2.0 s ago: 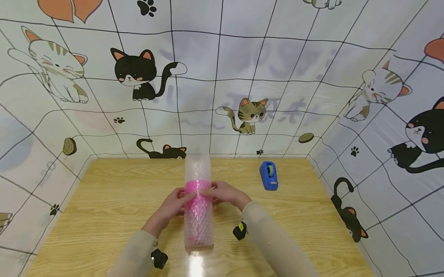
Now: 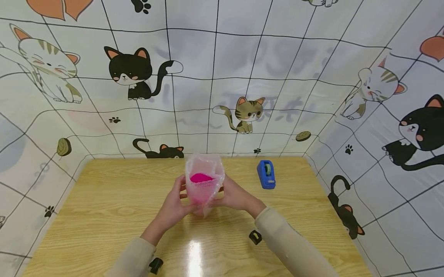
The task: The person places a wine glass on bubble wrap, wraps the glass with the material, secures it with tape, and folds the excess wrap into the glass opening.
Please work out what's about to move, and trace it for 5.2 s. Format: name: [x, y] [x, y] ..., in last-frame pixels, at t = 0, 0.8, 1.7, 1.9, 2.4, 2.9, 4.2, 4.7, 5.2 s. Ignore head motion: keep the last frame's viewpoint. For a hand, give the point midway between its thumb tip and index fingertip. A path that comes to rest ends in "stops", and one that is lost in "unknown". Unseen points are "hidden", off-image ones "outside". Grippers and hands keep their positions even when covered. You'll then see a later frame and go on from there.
left hand: [198, 190] [200, 190] [201, 189] [202, 189] [203, 191] [202, 187] [205, 173] stops
right hand: [207, 188] [216, 178] [210, 178] [209, 180] [208, 185] [213, 186] [214, 185] [211, 182] [211, 180]

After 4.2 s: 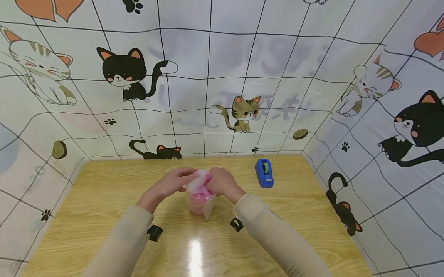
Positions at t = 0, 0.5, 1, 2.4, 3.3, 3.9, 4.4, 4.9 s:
left hand: [201, 174] [203, 176] [200, 177] [195, 186] [197, 197] [198, 201] [199, 200] [201, 204]
right hand: [211, 185] [209, 182] [207, 180] [205, 199] [207, 196] [209, 194] [213, 197] [213, 197]

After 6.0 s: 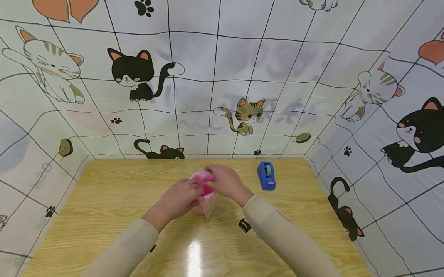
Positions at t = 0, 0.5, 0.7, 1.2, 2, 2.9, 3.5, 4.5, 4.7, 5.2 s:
left hand: [203, 201] [201, 201] [201, 201] [199, 177] [203, 177] [203, 183] [210, 184] [202, 184] stops
right hand: [206, 178] [204, 180] [204, 179] [206, 181] [213, 185] [216, 189] [221, 188] [216, 188] [218, 186] [217, 184]

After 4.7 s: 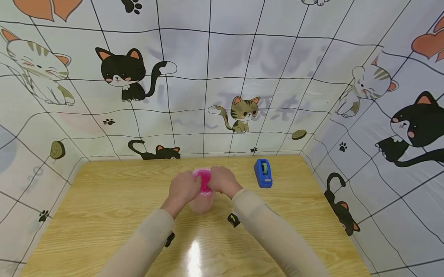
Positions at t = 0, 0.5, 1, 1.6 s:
right hand: [214, 186] [213, 183] [210, 182] [209, 177]

